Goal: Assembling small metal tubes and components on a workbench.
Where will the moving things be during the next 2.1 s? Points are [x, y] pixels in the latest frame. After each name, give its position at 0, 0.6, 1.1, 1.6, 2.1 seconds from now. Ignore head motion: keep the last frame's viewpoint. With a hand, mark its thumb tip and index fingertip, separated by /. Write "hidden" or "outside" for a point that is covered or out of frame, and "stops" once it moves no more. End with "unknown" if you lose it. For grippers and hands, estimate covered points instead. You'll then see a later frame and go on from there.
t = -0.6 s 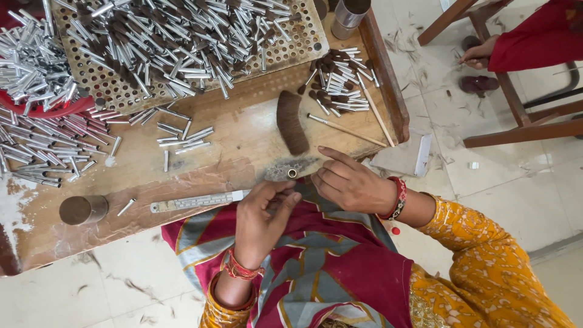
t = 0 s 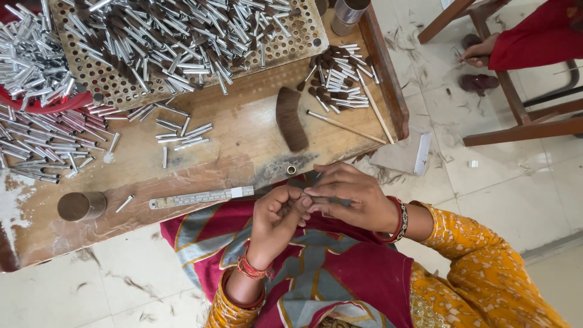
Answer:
small brass cup mould: [291, 169] [291, 169] [297, 173] [297, 178] [295, 183]
small tuft of brown bristles: [302, 194] [299, 179] [297, 171] hidden hidden
left hand: [306, 199]/[308, 201] [294, 185]/[283, 169] [293, 178]/[292, 165] [293, 185]/[282, 163] [294, 190]/[276, 162]
right hand: [318, 210]/[310, 190] [314, 179]/[312, 175] [307, 175]/[304, 168] [309, 193]/[298, 167] [307, 201]/[293, 180]

